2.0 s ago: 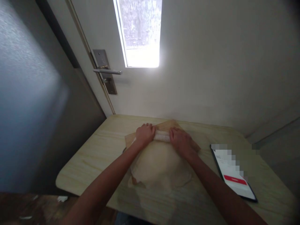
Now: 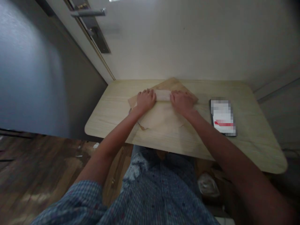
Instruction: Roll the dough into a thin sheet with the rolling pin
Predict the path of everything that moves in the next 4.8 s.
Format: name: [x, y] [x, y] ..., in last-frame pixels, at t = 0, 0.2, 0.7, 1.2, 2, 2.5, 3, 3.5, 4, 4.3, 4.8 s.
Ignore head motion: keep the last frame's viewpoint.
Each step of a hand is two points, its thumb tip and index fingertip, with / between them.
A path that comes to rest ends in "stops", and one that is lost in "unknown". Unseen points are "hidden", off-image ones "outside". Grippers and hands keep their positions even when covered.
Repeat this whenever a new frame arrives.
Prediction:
wooden rolling pin: [163, 96] [163, 99] [164, 92] [164, 92] [163, 95] [164, 91] [164, 93] [163, 96] [164, 91] [164, 90] [164, 88]
left hand: [155, 93]/[153, 92] [155, 95]/[153, 93] [156, 83]/[154, 87] [157, 83]/[155, 87] [156, 87]/[155, 88] [158, 79]/[154, 84] [156, 86]/[154, 90] [156, 92]/[155, 89] [159, 80]/[155, 85] [159, 73]/[156, 81] [157, 71]/[155, 79]
right hand: [172, 94]/[172, 94] [172, 100]/[172, 95] [174, 86]/[174, 86] [172, 85]/[173, 87] [170, 92]/[171, 89] [172, 82]/[173, 85] [171, 89]/[172, 90] [169, 96]/[170, 91] [171, 84]/[171, 82] [172, 79]/[172, 80] [172, 77]/[173, 80]

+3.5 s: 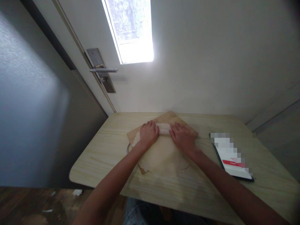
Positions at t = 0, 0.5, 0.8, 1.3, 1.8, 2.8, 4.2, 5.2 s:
wooden rolling pin: [164, 131] [165, 125] [165, 123] [164, 122] [164, 124] [163, 132] [163, 121] [164, 125]
left hand: [158, 127]/[156, 123] [159, 116]/[156, 119] [159, 110]/[156, 115] [157, 108]/[155, 113] [157, 116]/[154, 116] [156, 130]/[153, 129] [156, 110]/[153, 115] [156, 119]/[153, 123]
right hand: [171, 131]/[171, 125] [171, 119]/[170, 117] [171, 115]/[171, 115] [171, 112]/[172, 114] [172, 118]/[172, 115] [170, 135]/[170, 127] [170, 111]/[172, 115] [171, 122]/[171, 122]

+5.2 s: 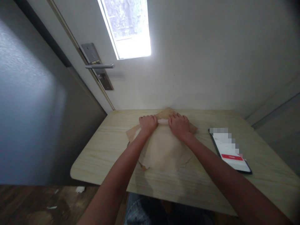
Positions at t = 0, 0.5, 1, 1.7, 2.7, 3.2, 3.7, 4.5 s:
left hand: [155, 116]/[152, 120] [157, 121]/[152, 122] [156, 117]/[154, 119] [156, 113]/[153, 116] [156, 108]/[154, 111] [156, 107]/[154, 109] [156, 111]/[154, 114] [157, 120]/[155, 119]
right hand: [170, 118]/[170, 118] [170, 126]/[170, 123] [170, 123]/[169, 120] [170, 116]/[170, 117] [171, 109]/[171, 111] [171, 108]/[171, 110] [170, 113]/[171, 114] [169, 124]/[169, 118]

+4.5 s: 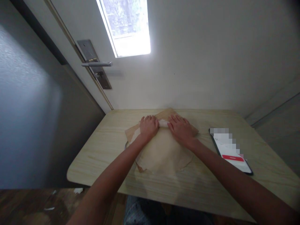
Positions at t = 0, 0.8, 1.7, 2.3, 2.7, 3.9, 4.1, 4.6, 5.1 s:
wooden rolling pin: [164, 124] [164, 118] [164, 119] [163, 124] [165, 124] [166, 119] [166, 121] [165, 124] [164, 124]
left hand: [157, 120]/[155, 119] [157, 109]/[155, 112] [157, 112]/[154, 116] [157, 119]/[157, 117] [158, 116]/[156, 118] [160, 111]/[157, 114] [160, 113]/[157, 116] [158, 118]/[156, 118] [158, 119]/[155, 115]
right hand: [169, 124]/[169, 118] [169, 110]/[170, 112] [170, 114]/[171, 115] [169, 124]/[169, 120] [170, 124]/[170, 121] [172, 114]/[173, 116] [172, 116]/[172, 119] [170, 123]/[170, 121] [169, 124]/[169, 121]

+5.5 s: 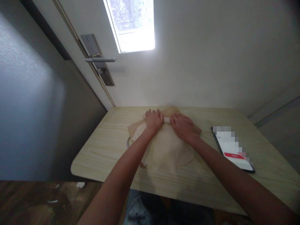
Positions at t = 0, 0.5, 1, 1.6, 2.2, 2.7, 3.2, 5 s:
wooden rolling pin: [167, 121] [168, 118] [168, 116] [167, 117] [169, 112] [184, 116] [187, 116] [190, 114]
flat sheet of dough: [165, 144] [165, 144] [165, 144] [165, 144] [165, 144] [164, 144] [162, 143] [159, 133]
left hand: [161, 114]/[159, 111] [162, 110]/[160, 113] [162, 107]/[160, 110] [165, 112]/[160, 111] [157, 126]/[152, 119] [156, 126]/[154, 123] [155, 121]/[149, 119] [142, 116]/[141, 122]
right hand: [171, 119]/[172, 117] [172, 114]/[172, 115] [172, 109]/[172, 110] [168, 116]/[172, 116] [175, 117]/[175, 117] [184, 118]/[180, 121] [187, 117]/[182, 120] [189, 116]/[184, 120]

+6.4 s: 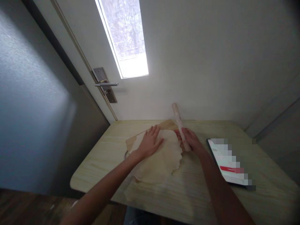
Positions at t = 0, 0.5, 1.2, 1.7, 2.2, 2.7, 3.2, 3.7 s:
wooden rolling pin: [181, 128] [178, 128] [164, 140] [160, 155] [159, 150] [159, 144] [159, 146] [161, 156]
left hand: [162, 140]/[160, 130] [166, 146]/[164, 138] [157, 141]/[158, 135] [150, 150]/[151, 143] [151, 142]/[152, 136] [151, 131]/[151, 133] [151, 137]/[150, 139] [152, 154]/[153, 147]
right hand: [181, 129]/[178, 132] [178, 130]/[177, 133] [168, 144]/[168, 140] [166, 157]/[167, 146] [164, 148]/[163, 137] [163, 135]/[164, 127] [166, 139]/[167, 134] [170, 159]/[168, 148]

